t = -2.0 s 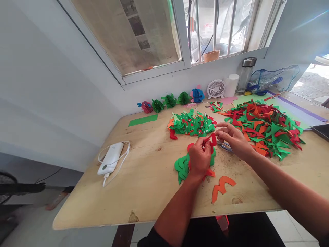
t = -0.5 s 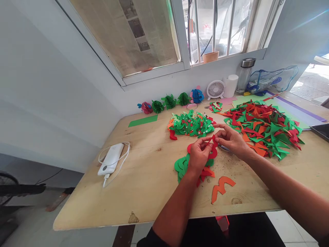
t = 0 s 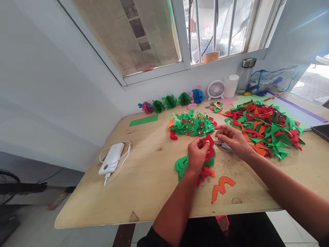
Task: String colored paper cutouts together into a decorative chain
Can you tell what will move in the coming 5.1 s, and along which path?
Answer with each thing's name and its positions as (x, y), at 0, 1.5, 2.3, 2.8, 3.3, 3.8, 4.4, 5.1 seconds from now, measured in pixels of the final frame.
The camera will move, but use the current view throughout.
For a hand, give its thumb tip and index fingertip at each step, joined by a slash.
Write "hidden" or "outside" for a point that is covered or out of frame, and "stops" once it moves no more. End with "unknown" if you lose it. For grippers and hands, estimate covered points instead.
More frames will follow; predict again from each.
right hand: (217, 136)/(214, 130) (215, 138)/(212, 139) (214, 140)/(211, 141) (214, 141)/(209, 141) (214, 140)/(210, 139) (215, 139)/(212, 141) (214, 140)/(213, 143) (215, 141)/(216, 144)

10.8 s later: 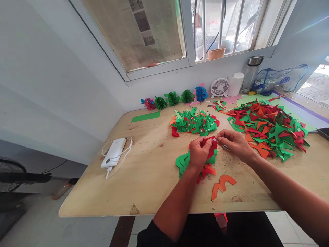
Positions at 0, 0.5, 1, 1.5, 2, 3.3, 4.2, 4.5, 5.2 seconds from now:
small red paper cutout: (214, 143) (215, 143) (215, 143) (215, 143) (215, 143) (217, 146) (210, 138) (205, 134) (207, 137)
left hand: (213, 139)/(214, 142) (213, 140)/(214, 142) (213, 139)/(214, 143) (213, 140)/(214, 143) (214, 140)/(216, 142) (219, 144)/(217, 146) (212, 138)/(210, 137) (207, 135)/(204, 136) (209, 137)/(205, 137)
right hand: (218, 139)/(217, 142) (215, 138)/(216, 142) (216, 139)/(216, 141) (217, 139)/(216, 142) (216, 139)/(217, 142) (216, 138)/(218, 143) (225, 134)/(224, 137) (226, 139)/(228, 142) (226, 141)/(228, 143)

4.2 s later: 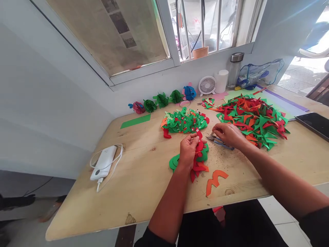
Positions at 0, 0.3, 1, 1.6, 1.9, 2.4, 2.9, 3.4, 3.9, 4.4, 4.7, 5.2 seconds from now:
small red paper cutout: (199, 136) (195, 133) (197, 135) (201, 139) (206, 139) (214, 146) (220, 146) (214, 140) (206, 140) (205, 139) hidden hidden
blue-handled thread snips: (217, 141) (218, 141) (217, 139) (224, 124) (233, 124) (241, 122) (244, 118) (257, 110) (233, 117) (226, 120) (227, 121) (222, 117)
thin roll of white tape: (222, 145) (222, 145) (222, 145) (222, 145) (222, 145) (222, 145) (225, 138) (221, 134) (215, 129) (218, 137) (211, 136) (207, 144)
left hand: (201, 136)/(200, 135) (196, 134)/(194, 134) (198, 135)/(195, 135) (201, 136)/(201, 135) (213, 145)/(206, 135) (216, 155)/(219, 144) (223, 149)/(224, 148) (222, 141)/(222, 143) (216, 138)/(214, 139) (217, 137)/(212, 129) (215, 135)/(213, 130) (209, 134)/(209, 128)
right hand: (215, 131)/(214, 133) (216, 135)/(218, 137) (216, 137)/(218, 139) (218, 121)/(221, 124) (224, 116)/(227, 118) (228, 115)/(231, 116) (230, 114)/(231, 114) (240, 108)/(240, 109) (221, 118)/(220, 116) (214, 125)/(214, 120) (215, 125)/(215, 119) (220, 118)/(215, 125)

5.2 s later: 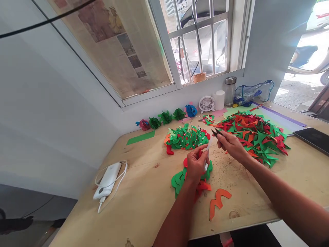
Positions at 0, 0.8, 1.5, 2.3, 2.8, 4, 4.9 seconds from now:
blue-handled thread snips: (218, 134) (212, 141) (212, 142) (211, 142) (212, 142) (212, 144) (222, 134)
thin roll of white tape: (207, 161) (203, 159) (203, 160) (203, 160) (203, 160) (203, 161) (205, 152)
right hand: (217, 135)/(214, 141) (212, 141)/(211, 150) (211, 142)/(211, 149) (209, 145)/(208, 149) (210, 144)/(210, 149) (208, 146)/(208, 149) (216, 135)/(217, 138)

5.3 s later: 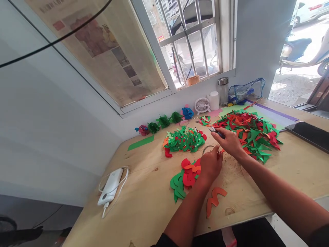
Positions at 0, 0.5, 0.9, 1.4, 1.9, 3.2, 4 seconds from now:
small red paper cutout: hidden hidden hidden (185, 153) (190, 156) (192, 157) (194, 155)
blue-handled thread snips: (218, 132) (217, 134) (212, 141) (203, 153) stops
thin roll of white tape: (209, 153) (223, 155) (216, 162) (216, 162) (216, 162) hidden hidden
left hand: (222, 154)/(222, 147) (226, 157)/(224, 152) (199, 150)/(200, 152) (191, 151)/(194, 149) (196, 154)/(198, 152) (197, 154)/(198, 151) (198, 155)/(196, 146)
right hand: (212, 134)/(212, 132) (211, 135)/(212, 135) (206, 144)/(208, 141) (202, 156)/(203, 151) (202, 158)/(204, 155) (202, 158)/(206, 157) (202, 159)/(205, 157)

